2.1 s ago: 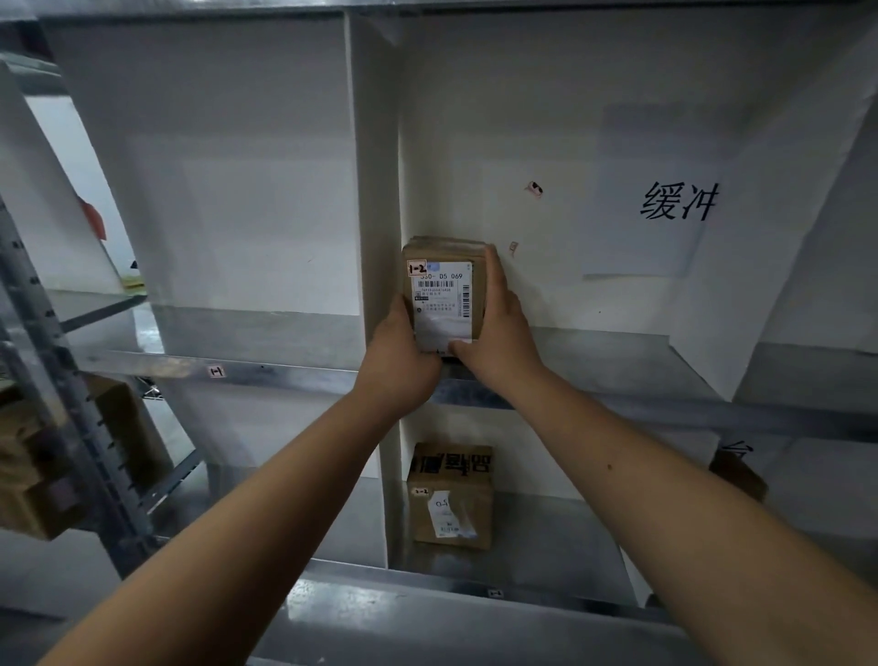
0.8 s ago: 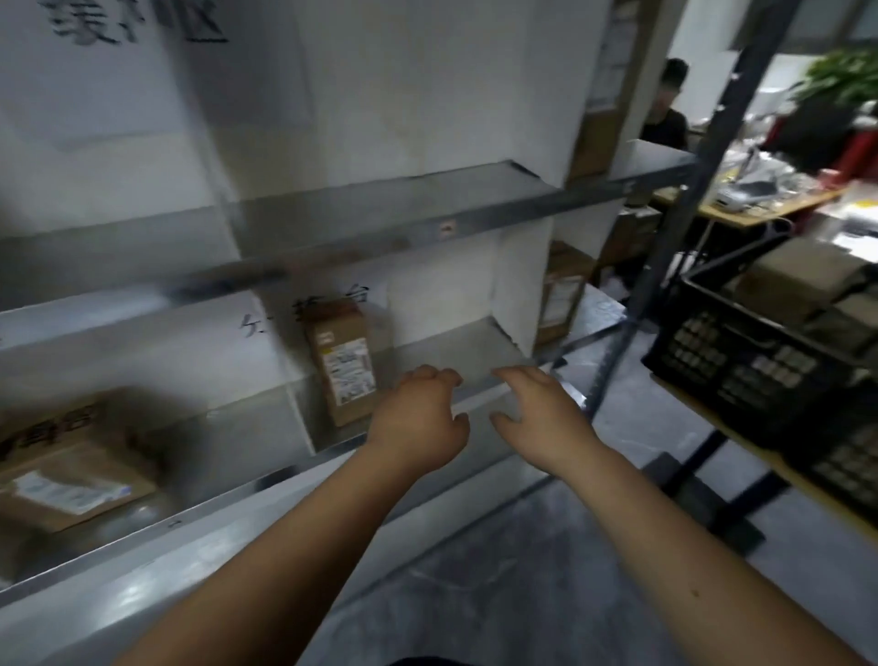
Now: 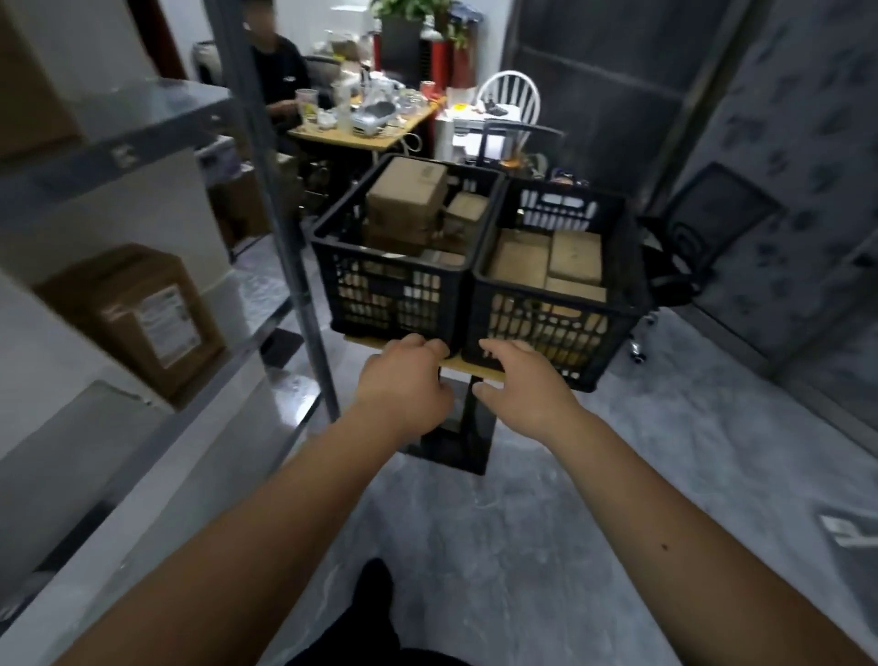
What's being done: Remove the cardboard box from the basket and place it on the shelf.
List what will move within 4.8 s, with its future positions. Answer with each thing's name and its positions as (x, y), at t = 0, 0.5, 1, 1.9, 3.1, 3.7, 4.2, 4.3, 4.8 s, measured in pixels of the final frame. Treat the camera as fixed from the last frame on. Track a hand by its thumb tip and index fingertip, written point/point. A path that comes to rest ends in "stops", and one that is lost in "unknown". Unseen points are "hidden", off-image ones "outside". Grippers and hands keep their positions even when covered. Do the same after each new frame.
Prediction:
narrow cardboard box marked 5282: hidden hidden (517, 277) (507, 338) (585, 229) (571, 225) (567, 214) (567, 214) (577, 205)
left hand: (447, 380)/(445, 346) (508, 288)/(514, 269) (510, 256)/(521, 245) (496, 237)/(504, 233) (558, 219)/(558, 216) (560, 216)/(553, 206) (555, 214)/(548, 201) (557, 215)/(547, 201) (545, 224)/(555, 188)
right hand: (474, 382)/(482, 337) (527, 309)/(539, 284) (533, 271)/(538, 266) (493, 321)/(500, 308) (606, 217)/(587, 227) (597, 229)/(591, 224) (575, 232)/(586, 199) (576, 231)/(586, 201) (584, 230)/(595, 197)

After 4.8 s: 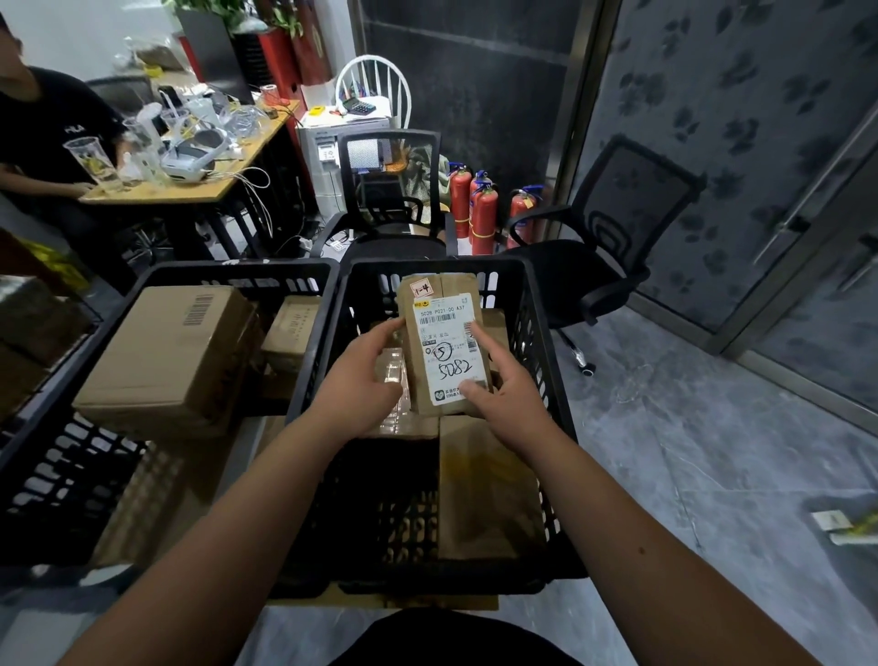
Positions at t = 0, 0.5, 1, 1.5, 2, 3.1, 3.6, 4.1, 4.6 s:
narrow cardboard box marked 5282: (444, 343) (392, 297) (160, 363) outside hidden hidden hidden hidden outside
left hand: (402, 386)/(404, 316) (364, 333)/(338, 291) (138, 432)/(81, 396) unknown
right hand: (466, 386)/(471, 323) (418, 335)/(414, 269) (216, 399)/(173, 325) unknown

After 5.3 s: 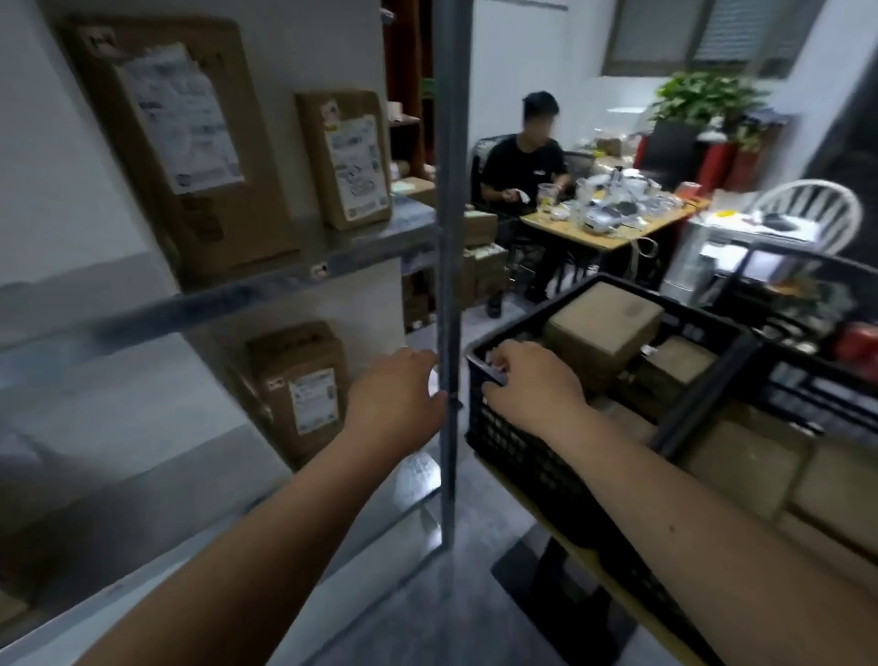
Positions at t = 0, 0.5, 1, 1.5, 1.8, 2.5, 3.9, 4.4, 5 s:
cardboard box with yellow tape: hidden outside outside outside outside (849, 556) outside outside outside
left hand: (447, 386)/(434, 359) (709, 471)/(694, 426) (814, 494)/(797, 455) (798, 560)/(768, 535) (795, 584)/(750, 553) (768, 573)/(744, 560) (789, 440)/(769, 438) (761, 406)/(775, 422) (760, 427)/(778, 423)
right hand: (480, 383)/(494, 370) (748, 485)/(756, 468) (854, 524)/(856, 512) (822, 560)/(823, 553) (827, 589)/(848, 575) (827, 577)/outside outside outside outside

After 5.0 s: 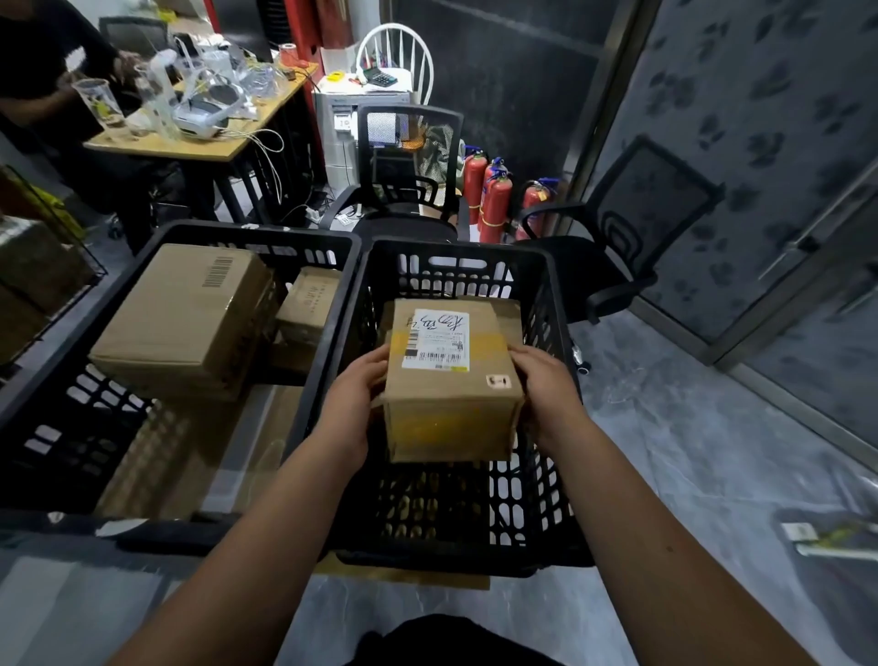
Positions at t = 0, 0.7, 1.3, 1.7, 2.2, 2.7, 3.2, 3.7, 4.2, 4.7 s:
cardboard box with yellow tape: (450, 379) (447, 382) (436, 305) (438, 313) (465, 353) (446, 334) (451, 334) (461, 317) (465, 300) (429, 290)
left hand: (386, 365)/(400, 348) (420, 370)/(404, 375) (416, 321)/(420, 320) (442, 343)/(447, 343) (413, 349)/(385, 339) (416, 351)/(388, 342) (425, 365)/(407, 350) (403, 331)/(405, 327) (401, 323)/(386, 286) (350, 343)/(313, 313)
right hand: (506, 357)/(492, 354) (484, 379)/(485, 371) (501, 320)/(533, 307) (487, 334)/(515, 338) (524, 326)/(499, 337) (484, 344)/(498, 332) (476, 376)/(508, 321) (492, 359)/(513, 298) (482, 361)/(518, 284) (453, 343)/(473, 247)

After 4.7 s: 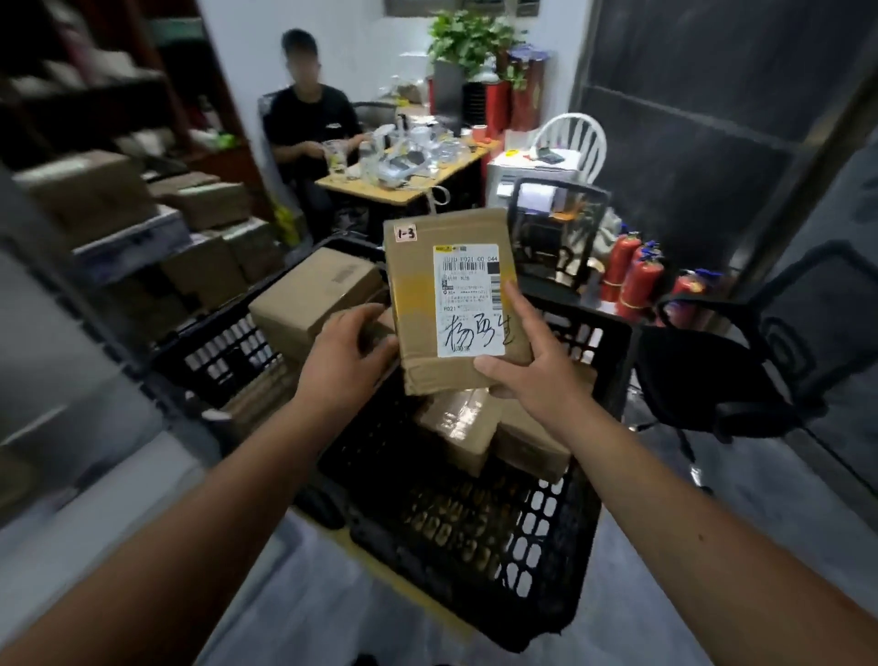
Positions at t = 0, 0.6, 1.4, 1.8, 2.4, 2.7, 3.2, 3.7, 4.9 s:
cardboard box with yellow tape: (456, 302) outside outside outside hidden hidden hidden hidden hidden
left hand: (397, 336)/(381, 307) outside outside outside unknown
right hand: (473, 358)/(507, 280) (72, 605)/(21, 487) outside outside unknown

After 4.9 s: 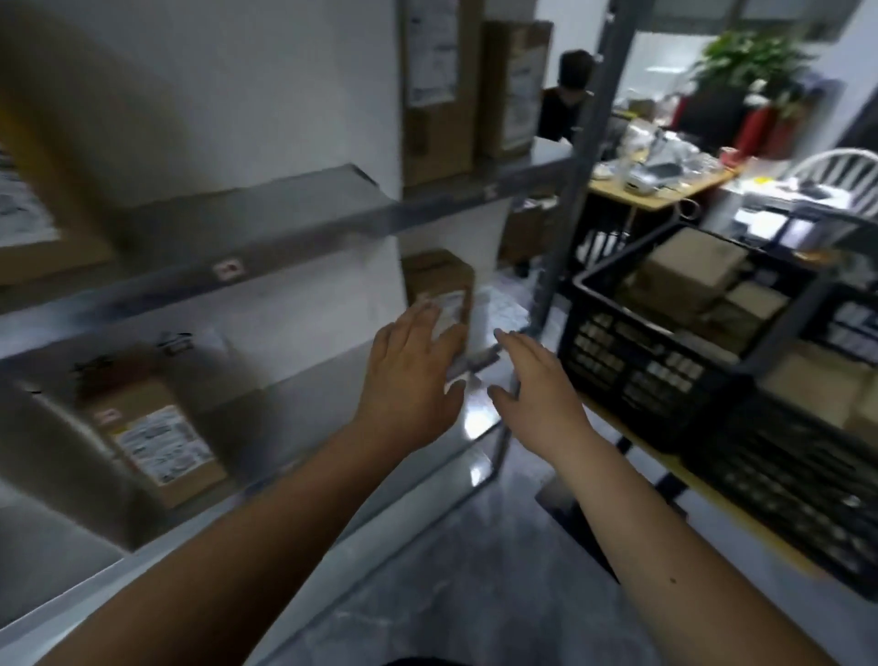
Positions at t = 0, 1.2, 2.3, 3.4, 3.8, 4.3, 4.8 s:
cardboard box with green print: (864, 419) (864, 419) outside (823, 383) (821, 383) (835, 385) (844, 393)
left hand: (462, 387)/(456, 327) (874, 393)/outside (858, 412)/(869, 409) (832, 388)/(821, 367) (835, 393)/(831, 375) outside/(876, 340) outside/(877, 375)
right hand: (492, 389)/(497, 333) outside outside outside outside outside outside

